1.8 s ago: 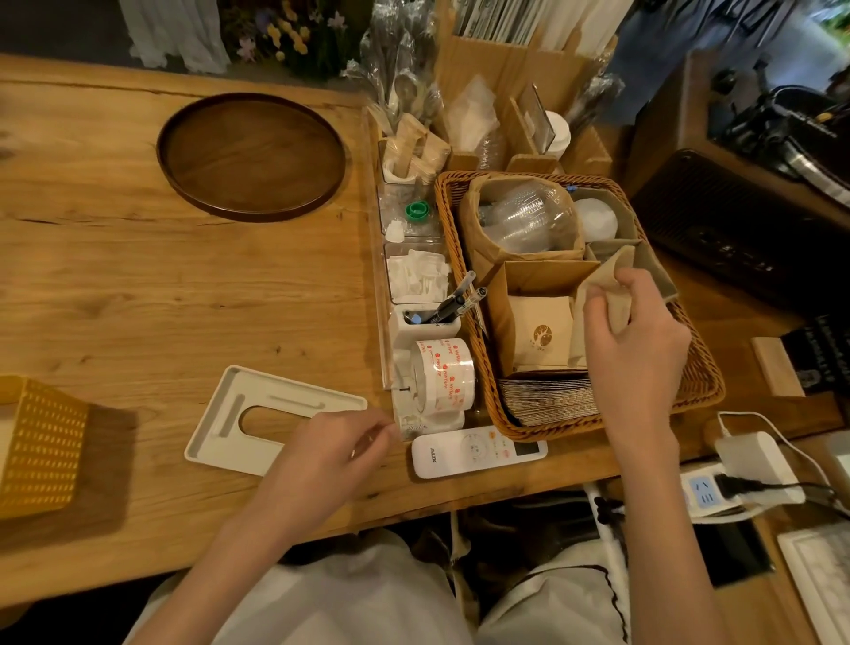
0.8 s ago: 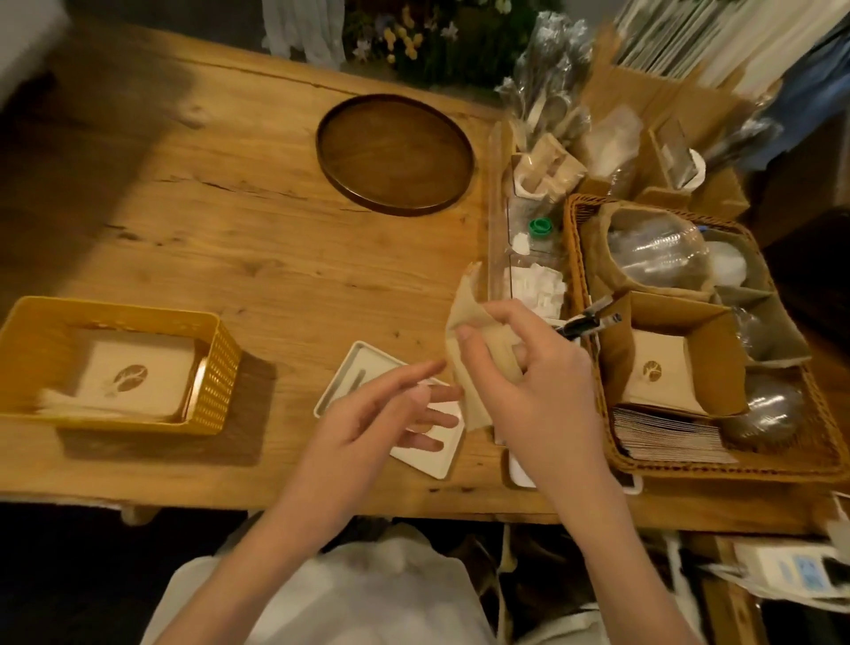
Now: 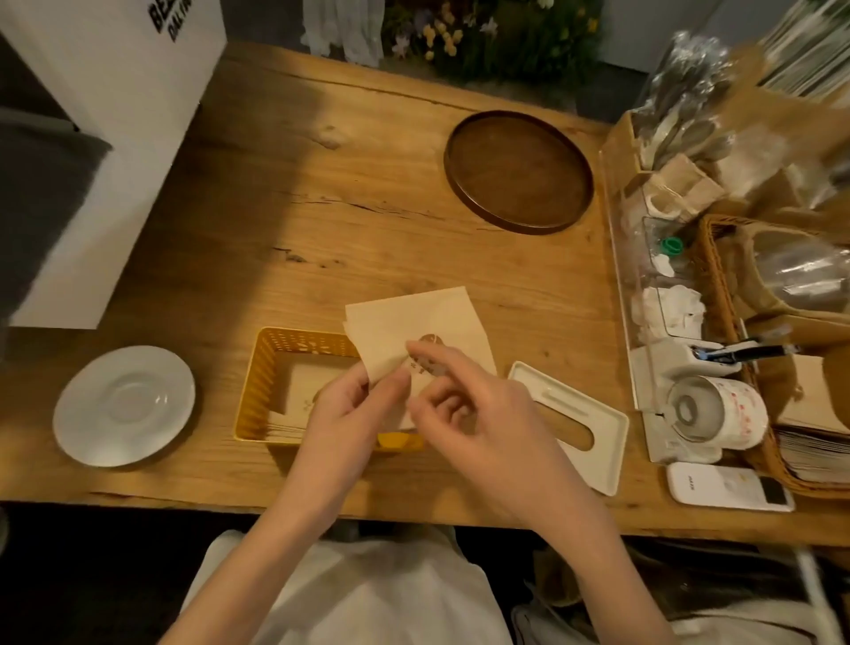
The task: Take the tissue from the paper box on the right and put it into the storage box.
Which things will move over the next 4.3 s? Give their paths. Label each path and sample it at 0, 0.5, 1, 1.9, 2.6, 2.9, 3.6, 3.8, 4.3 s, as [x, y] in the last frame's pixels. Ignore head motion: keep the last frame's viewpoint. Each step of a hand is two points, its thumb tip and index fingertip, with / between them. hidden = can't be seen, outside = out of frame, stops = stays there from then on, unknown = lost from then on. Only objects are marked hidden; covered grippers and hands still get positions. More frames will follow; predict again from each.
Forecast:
small stack of brown napkins with tree logo: [420, 348] [381, 365] [377, 368] [333, 390] [327, 376] [331, 388] stops
left hand: [406, 370]/[423, 354] [344, 375]/[363, 349] [323, 384]/[321, 356] [282, 412]/[292, 384] [307, 416]/[310, 387] [294, 416]/[295, 398] [324, 421]/[325, 418] [324, 414]/[314, 435] [324, 414]/[311, 439]
right hand: [411, 406]/[398, 344] [416, 337]/[388, 360] [407, 351]/[404, 350] [367, 368]/[366, 360] [363, 362]/[361, 359] [372, 370]/[380, 363] [362, 375]/[372, 372] stops

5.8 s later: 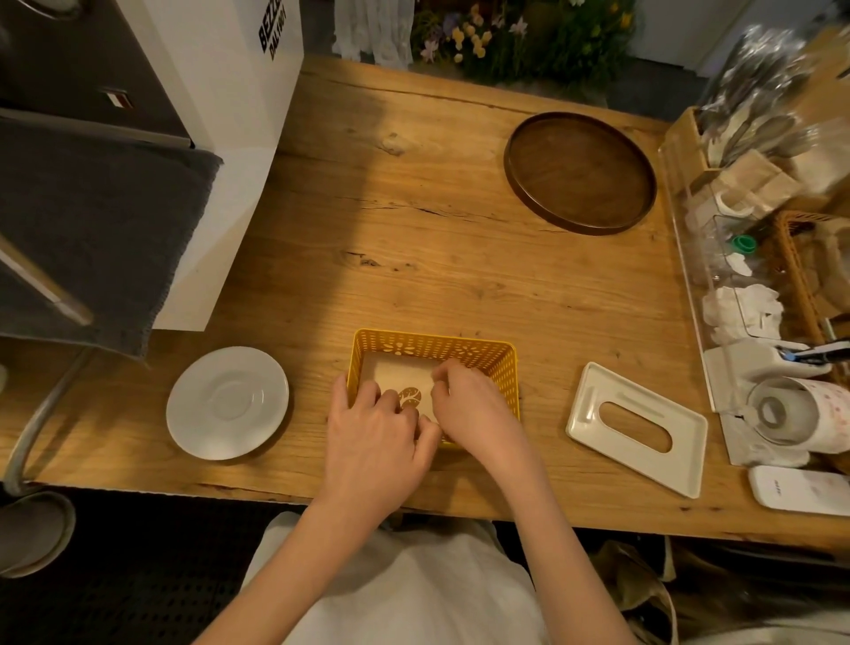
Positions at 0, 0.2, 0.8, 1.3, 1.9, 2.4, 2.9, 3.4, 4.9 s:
left hand: [421, 413]/[402, 442] [423, 411]/[407, 437] [422, 411]/[406, 442] [427, 410]/[416, 423] [503, 379]/[498, 391] [687, 410]/[684, 435] [744, 438]/[727, 465] [720, 436]/[714, 463] [773, 418]/[761, 449]
right hand: [440, 378]/[434, 367] [443, 379]/[425, 363] [457, 382]/[450, 361] [468, 375]/[454, 355] [598, 383]/[578, 380] [792, 413]/[774, 406] outside outside outside

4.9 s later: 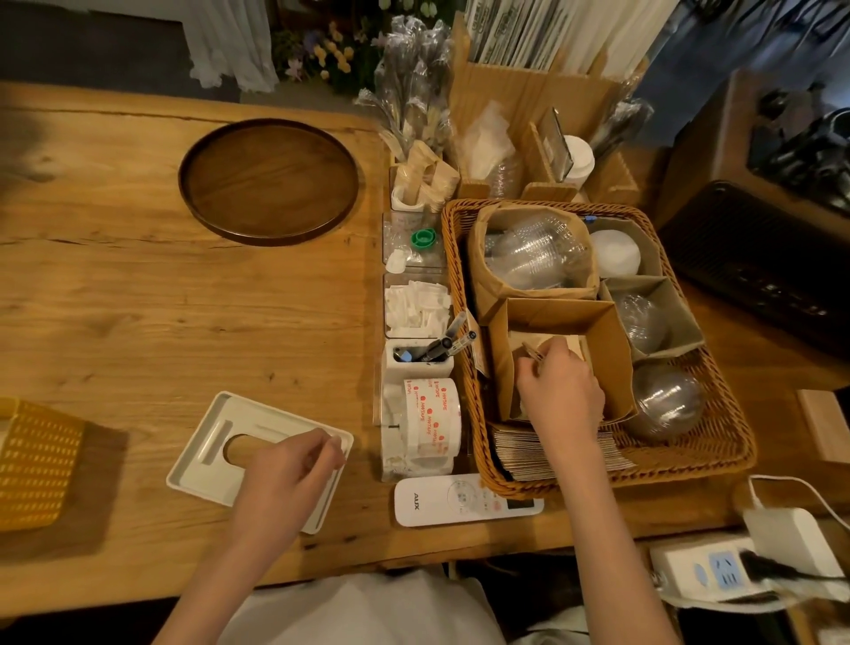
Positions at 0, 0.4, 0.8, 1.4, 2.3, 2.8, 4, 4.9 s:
small stack of brown napkins with tree logo: [545, 362] [584, 346] [591, 367] [509, 458] [318, 440] [298, 430] outside outside
left hand: [342, 434]/[341, 470] [347, 443]/[352, 477] [351, 446]/[365, 481] [416, 462]/[447, 457] [286, 435]/[309, 434] [270, 478]/[268, 423] outside outside
right hand: [530, 351]/[542, 354] [586, 336]/[593, 340] [624, 345]/[628, 350] [535, 415]/[539, 407] [374, 441]/[385, 402] [341, 434]/[331, 420] outside outside/[8, 429]

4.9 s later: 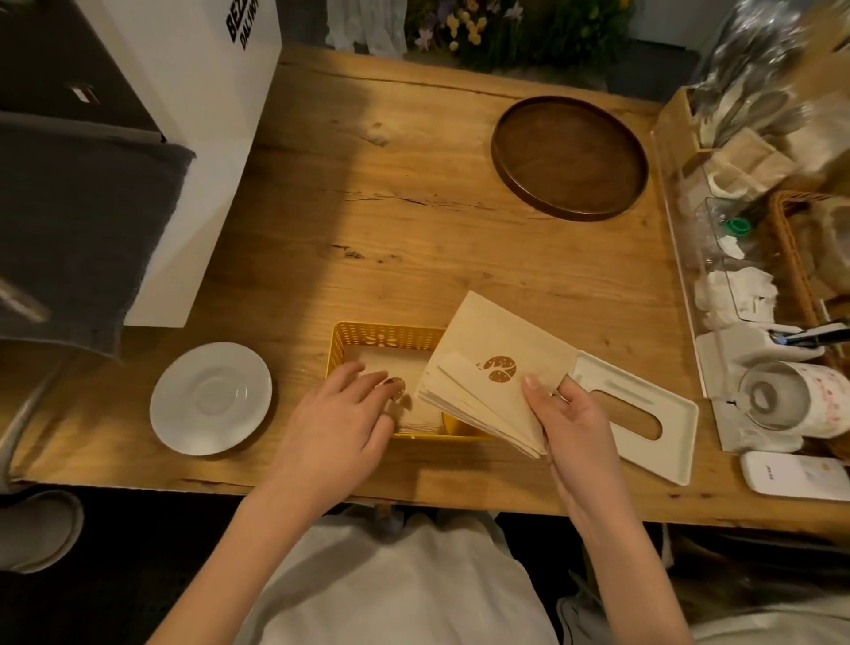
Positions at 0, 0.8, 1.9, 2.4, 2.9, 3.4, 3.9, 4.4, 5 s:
small stack of brown napkins with tree logo: [497, 372] [449, 364] [394, 375] [396, 381] [399, 386] [386, 385] [383, 383] [385, 387] [393, 390]
left hand: [388, 403]/[403, 371] [405, 405]/[395, 393] [405, 430]/[387, 447] [390, 441]/[390, 439] [373, 459]/[385, 417] [376, 435]/[393, 398] [373, 425]/[394, 381] [374, 422]/[390, 386] [377, 421]/[395, 379]
right hand: [525, 375]/[517, 360] [480, 364]/[469, 349] [421, 367]/[426, 363] [431, 372]/[441, 359] [426, 377]/[443, 378] [377, 371]/[358, 364] [388, 350]/[374, 334] [387, 364]/[378, 347] [416, 373]/[389, 351]

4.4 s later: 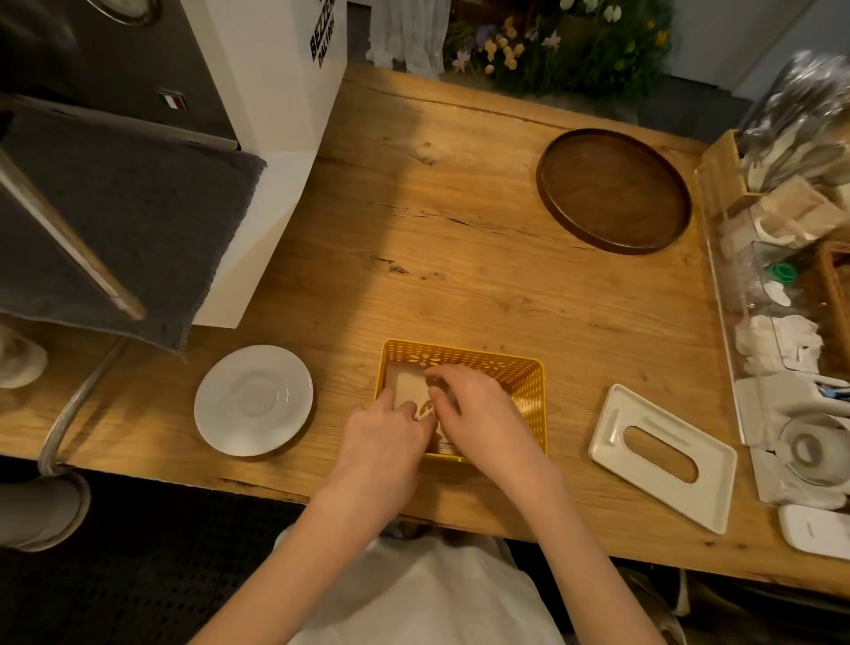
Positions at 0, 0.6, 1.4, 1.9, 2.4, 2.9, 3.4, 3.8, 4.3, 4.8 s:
left hand: [413, 439]/[431, 404] [417, 438]/[438, 397] [470, 455]/[445, 408] [508, 408]/[482, 388] [642, 392]/[614, 404] [764, 438]/[739, 446] [783, 451]/[761, 415] [764, 444]/[741, 410] [758, 445]/[739, 412] [751, 451]/[733, 420]
right hand: [431, 382]/[422, 363] [457, 393]/[431, 369] [461, 406]/[442, 381] [571, 402]/[543, 385] [744, 415]/[712, 398] outside outside outside outside outside

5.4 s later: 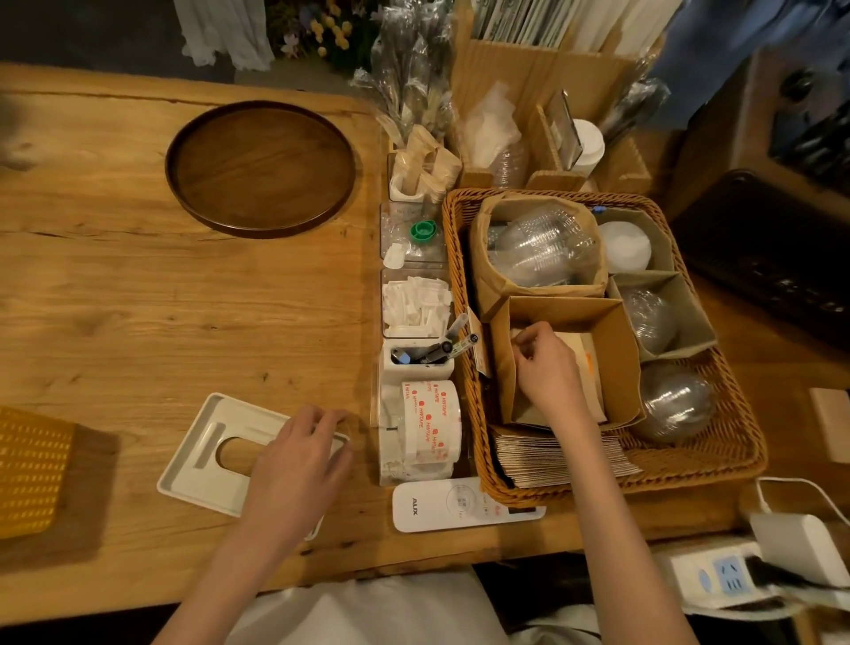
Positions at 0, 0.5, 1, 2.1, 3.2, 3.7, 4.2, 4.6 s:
small stack of brown napkins with tree logo: [555, 372] [545, 370] [527, 364] [202, 467] outside outside outside outside
left hand: [351, 442]/[349, 414] [350, 438]/[346, 399] [431, 441]/[428, 376] [177, 468]/[194, 439] outside outside outside outside
right hand: [512, 343]/[518, 337] [553, 323]/[546, 328] [587, 314]/[558, 304] [221, 385]/[258, 308] outside outside outside outside

